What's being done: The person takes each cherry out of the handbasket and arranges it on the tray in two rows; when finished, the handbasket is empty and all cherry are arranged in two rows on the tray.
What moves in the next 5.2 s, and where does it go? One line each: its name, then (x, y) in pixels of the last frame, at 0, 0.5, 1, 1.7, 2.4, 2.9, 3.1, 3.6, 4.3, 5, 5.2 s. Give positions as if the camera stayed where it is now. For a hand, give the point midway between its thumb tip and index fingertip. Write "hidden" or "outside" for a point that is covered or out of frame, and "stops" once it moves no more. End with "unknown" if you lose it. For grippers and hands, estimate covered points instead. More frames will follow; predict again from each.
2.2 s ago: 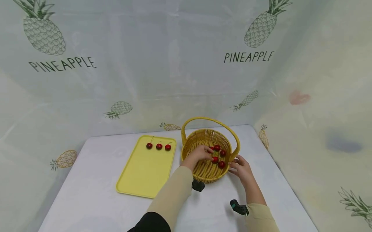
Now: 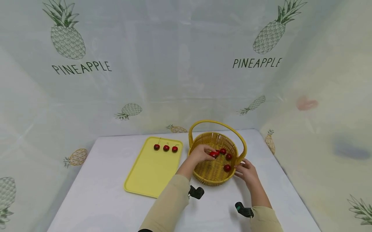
red cherry: (213, 155) (207, 155) (193, 156) (171, 155) (151, 151) (148, 147) stops
left hand: (217, 158) (211, 158) (197, 159) (173, 157) (153, 152) (147, 148) stops

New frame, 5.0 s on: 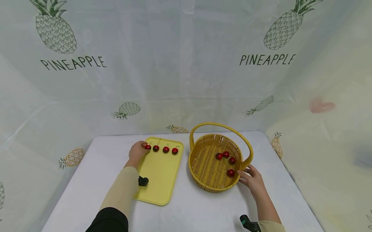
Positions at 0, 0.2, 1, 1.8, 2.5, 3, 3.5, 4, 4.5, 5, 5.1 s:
left hand: (146, 149) (147, 149) (161, 147) (203, 156) (222, 157) (222, 157) (224, 159) (226, 161) (225, 158) (222, 156) (221, 156)

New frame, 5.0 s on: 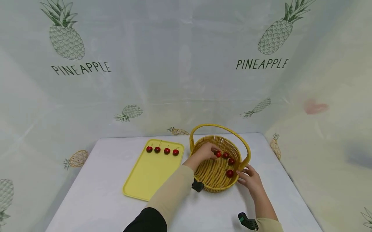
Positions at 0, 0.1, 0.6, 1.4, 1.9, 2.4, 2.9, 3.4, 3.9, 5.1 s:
red cherry: (217, 154) (216, 154) (209, 154) (185, 158) (173, 159) (171, 159) (170, 160) (169, 161) (171, 163) (171, 163)
left hand: (221, 156) (220, 156) (213, 157) (187, 161) (174, 160) (172, 161) (171, 162) (170, 164) stops

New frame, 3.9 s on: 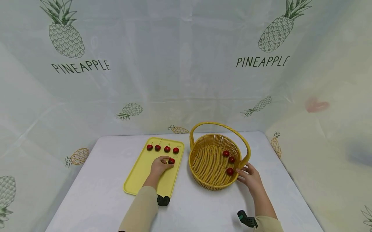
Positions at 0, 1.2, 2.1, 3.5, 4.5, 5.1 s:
red cherry: (230, 171) (230, 171) (230, 171) (230, 171) (230, 172) (225, 164)
left hand: (172, 164) (172, 164) (188, 155) (229, 168) (234, 176) (228, 168)

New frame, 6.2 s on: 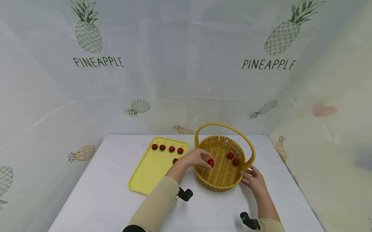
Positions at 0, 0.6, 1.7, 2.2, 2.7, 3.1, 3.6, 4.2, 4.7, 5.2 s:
red cherry: (210, 163) (191, 161) (168, 160) stops
left hand: (214, 166) (196, 164) (169, 161) (167, 161) (168, 161) (168, 161) (169, 161) (170, 156) (189, 154) (207, 157)

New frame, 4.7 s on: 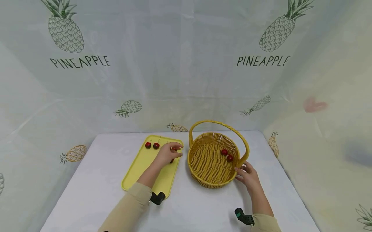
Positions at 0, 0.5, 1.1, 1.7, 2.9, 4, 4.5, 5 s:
red cherry: (224, 152) (224, 152) (224, 152) (224, 152) (224, 153) (219, 154) (215, 151) (206, 150)
left hand: (183, 152) (202, 154) (220, 157) (227, 156) (230, 159) (224, 158) (220, 155) (211, 153)

